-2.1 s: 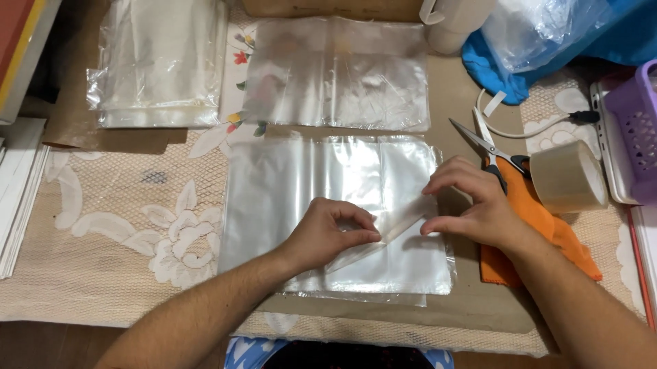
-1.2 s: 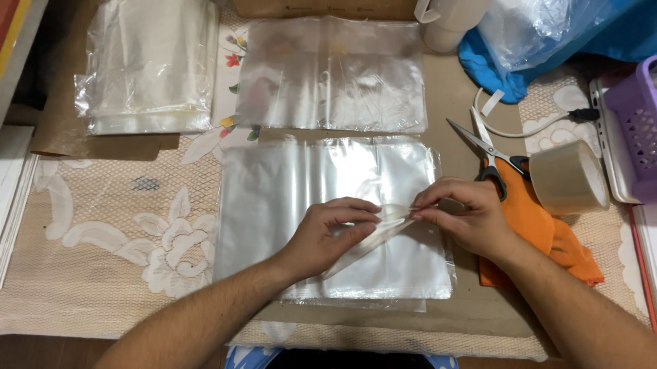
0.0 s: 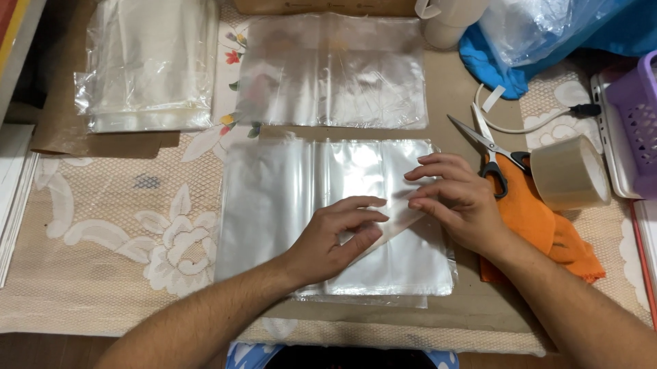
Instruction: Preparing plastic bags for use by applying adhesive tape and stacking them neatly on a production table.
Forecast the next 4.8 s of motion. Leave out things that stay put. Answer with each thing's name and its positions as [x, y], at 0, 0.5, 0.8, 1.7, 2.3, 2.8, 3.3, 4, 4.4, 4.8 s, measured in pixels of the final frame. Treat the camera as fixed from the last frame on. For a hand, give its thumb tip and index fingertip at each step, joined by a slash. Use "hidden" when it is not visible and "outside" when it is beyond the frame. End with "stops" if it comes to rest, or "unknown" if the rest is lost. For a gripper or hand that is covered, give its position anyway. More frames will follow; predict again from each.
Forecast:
left hand: [376, 233]/[387, 219] [360, 224]/[379, 196] [377, 244]/[388, 234] [372, 235]/[368, 208] [381, 246]/[387, 230] [379, 244]/[376, 236] [368, 229]/[377, 190] [381, 249]/[384, 234] [382, 244]/[387, 233] [380, 240]/[382, 232]
right hand: [409, 202]/[411, 199] [426, 271]/[415, 243] [420, 271]/[411, 254] [427, 258]/[410, 236] [418, 268]/[410, 249] [422, 208]/[416, 201] [420, 266]/[406, 252] [412, 261]/[406, 241] [408, 247]/[405, 244] [405, 219]/[401, 202]

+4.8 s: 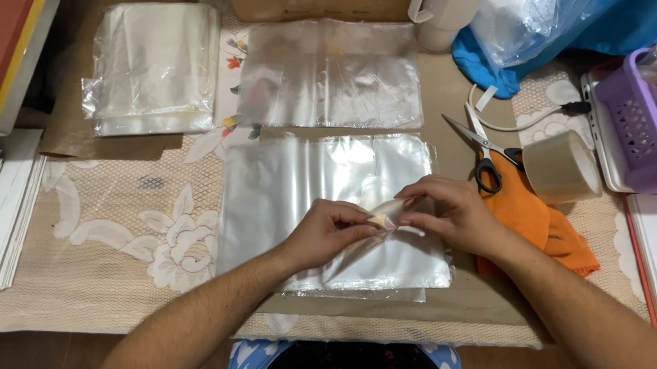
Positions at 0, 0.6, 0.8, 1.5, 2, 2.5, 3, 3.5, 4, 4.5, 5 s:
left hand: [378, 236]/[380, 229] [379, 243]/[373, 232] [377, 219]/[372, 219] [373, 223]/[378, 217] [374, 238]/[368, 227] [373, 227]/[366, 220] [367, 213]/[378, 206] [375, 231]/[372, 222] [371, 224]/[365, 215] [373, 218]/[379, 223] [374, 232]/[371, 223]
right hand: [401, 216]/[397, 199] [402, 220]/[400, 189] [405, 220]/[405, 196] [404, 211]/[405, 191] [403, 201]/[408, 192] [403, 218]/[405, 185] [403, 213]/[404, 185] [402, 207]/[407, 189] [403, 213]/[406, 198] [404, 207]/[406, 193] [402, 208]/[407, 186]

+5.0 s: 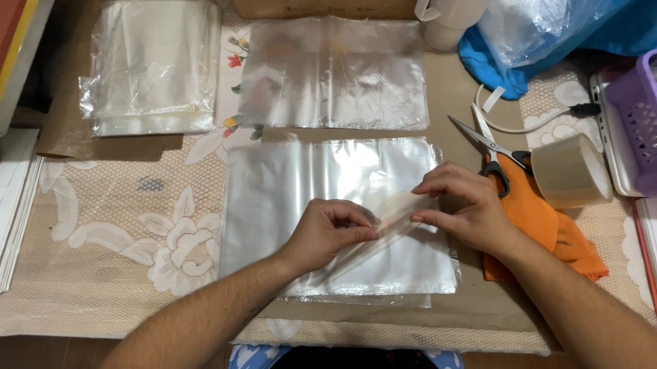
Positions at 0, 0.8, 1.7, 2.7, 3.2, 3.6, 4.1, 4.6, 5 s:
bunch of clear plastic bags: [335, 213] [335, 212] [338, 215] [347, 187] [335, 176] [333, 90] [334, 80] stops
left hand: [380, 237]/[376, 228] [365, 209]/[361, 178] [371, 223]/[371, 194] [261, 150]/[265, 139] [290, 156]/[283, 131] [243, 79]/[232, 53] [244, 76]/[232, 46] [259, 46]/[223, 18] [261, 35]/[250, 7]
right hand: [408, 212]/[414, 190] [411, 220]/[412, 194] [442, 179]/[418, 218] [448, 142]/[436, 132] [423, 122]/[417, 125] [398, 75]/[409, 78] [404, 69]/[431, 50] [405, 68]/[423, 42] [405, 69]/[423, 46]

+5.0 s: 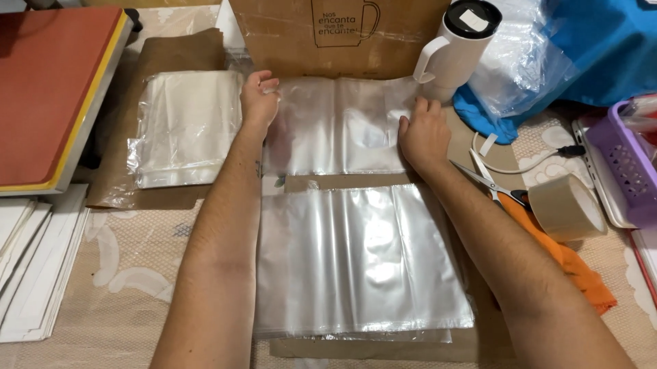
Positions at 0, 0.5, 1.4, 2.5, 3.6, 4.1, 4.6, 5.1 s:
stack of clear plastic bags: [359, 260] [351, 260] [346, 260] [317, 251] [320, 255] stops
left hand: [277, 94]/[268, 72] [359, 217]/[347, 192] [389, 201]/[362, 195] [380, 303]/[381, 275] [359, 270]/[367, 254] [359, 269]/[338, 245] [356, 264]/[338, 240] [361, 271]/[368, 262]
right hand: [403, 119]/[418, 100] [397, 324]/[380, 283] [361, 350]/[356, 312] [415, 316]/[392, 281] [391, 259]/[386, 251] [393, 268]/[399, 223] [392, 262]/[393, 255] [392, 257]/[393, 255]

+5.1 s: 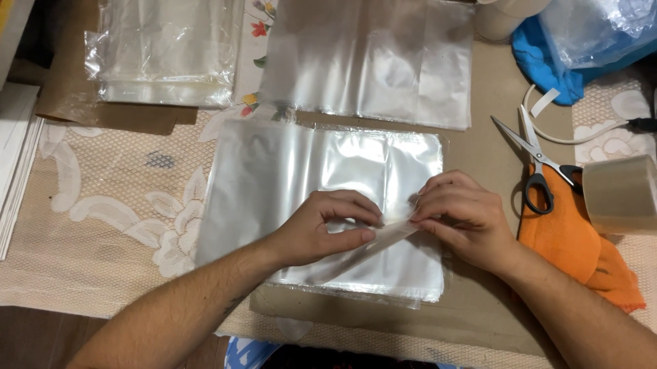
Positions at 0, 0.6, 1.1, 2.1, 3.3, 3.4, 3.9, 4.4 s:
left hand: [373, 232]/[382, 223] [374, 233]/[374, 222] [364, 229]/[357, 220] [373, 227]/[382, 223] [374, 223]/[380, 214] [373, 220]/[379, 215] [369, 212]/[368, 197] [359, 208]/[380, 208]
right hand: [412, 221]/[413, 219] [407, 222]/[416, 197] [398, 231]/[404, 199] [400, 232]/[397, 195] [409, 218]/[405, 187] [408, 219]/[406, 187] [411, 212]/[411, 200] [413, 206]/[414, 196]

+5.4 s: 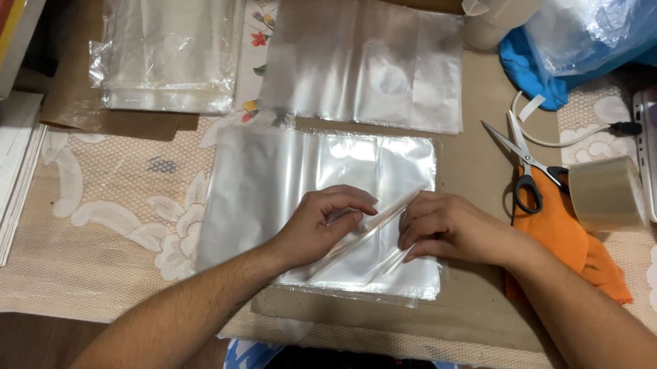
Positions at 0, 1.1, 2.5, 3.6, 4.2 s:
left hand: [359, 214]/[377, 211] [374, 224]/[358, 216] [374, 214]/[382, 195] [388, 236]/[391, 221] [383, 232]/[377, 223]
right hand: [404, 267]/[397, 254] [401, 234]/[400, 194] [409, 205]/[410, 205] [406, 207]/[406, 207] [401, 212]/[406, 196]

